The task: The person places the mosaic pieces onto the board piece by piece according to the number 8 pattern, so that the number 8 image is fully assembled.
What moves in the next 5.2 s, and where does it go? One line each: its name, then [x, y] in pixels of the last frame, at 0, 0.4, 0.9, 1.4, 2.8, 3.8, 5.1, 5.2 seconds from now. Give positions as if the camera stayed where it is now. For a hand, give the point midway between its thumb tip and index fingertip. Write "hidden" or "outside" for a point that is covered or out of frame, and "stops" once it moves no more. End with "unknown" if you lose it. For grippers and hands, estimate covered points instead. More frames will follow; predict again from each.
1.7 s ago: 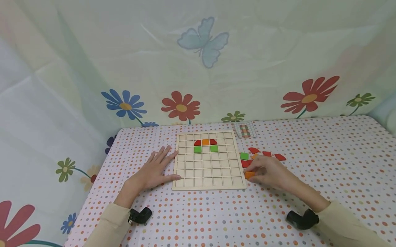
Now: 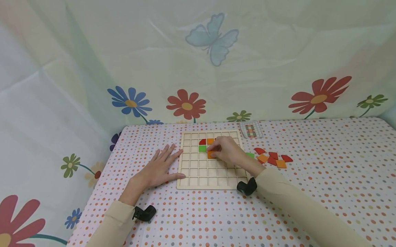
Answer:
red quarter-circle tile: hidden hidden hidden hidden [252, 165] [252, 163] [219, 155] [219, 155]
right hand: [218, 154] [217, 154] [217, 154] [222, 155] [255, 167] [258, 166] [228, 152] [228, 152]

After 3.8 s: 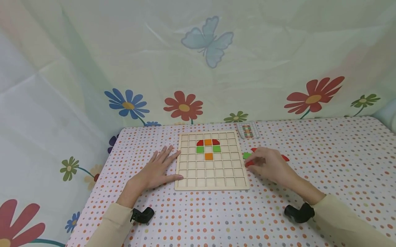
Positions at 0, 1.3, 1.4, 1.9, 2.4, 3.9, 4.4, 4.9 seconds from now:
red quarter-circle tile: [249, 163] [217, 155] stops
right hand: [255, 165] [226, 153] [225, 153] [224, 154] [224, 154] [260, 165] [262, 166] [263, 168]

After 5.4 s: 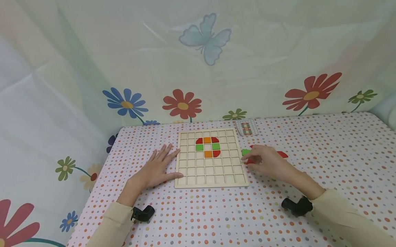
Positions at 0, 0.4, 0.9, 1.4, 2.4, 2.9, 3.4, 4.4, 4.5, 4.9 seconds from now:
red quarter-circle tile: [250, 161] [237, 162] [213, 154] [203, 150] [200, 154] stops
right hand: [253, 164] [239, 166] [222, 157] [211, 151] [207, 152] [207, 153] [226, 158] [281, 161] stops

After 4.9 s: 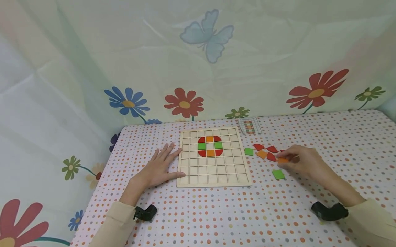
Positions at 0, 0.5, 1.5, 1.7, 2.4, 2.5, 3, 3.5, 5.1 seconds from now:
orange square tile: [282, 161] [284, 162] [213, 160] stops
right hand: [288, 162] [291, 163] [219, 160] [216, 161] [217, 160] [217, 160] [217, 161] [225, 160] [278, 157]

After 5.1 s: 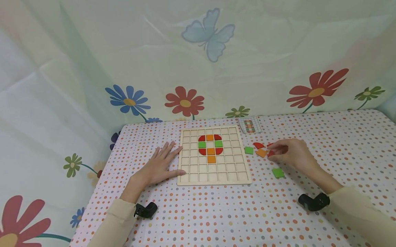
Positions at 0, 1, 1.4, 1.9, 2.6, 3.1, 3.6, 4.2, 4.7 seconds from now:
red quarter-circle tile: [271, 153] [227, 156] [220, 158] stops
right hand: [278, 155] [234, 155] [227, 158] [226, 157] [227, 158] [230, 160] [272, 152] [295, 151] [299, 156]

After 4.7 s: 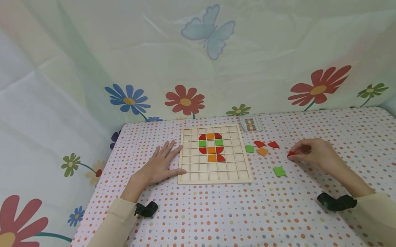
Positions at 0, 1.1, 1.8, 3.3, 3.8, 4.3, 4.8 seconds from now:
red quarter-circle tile: [291, 154] [236, 160] [217, 160] [203, 160] stops
right hand: [300, 155] [240, 164] [222, 162] [211, 159] [211, 163] [254, 169] [283, 173]

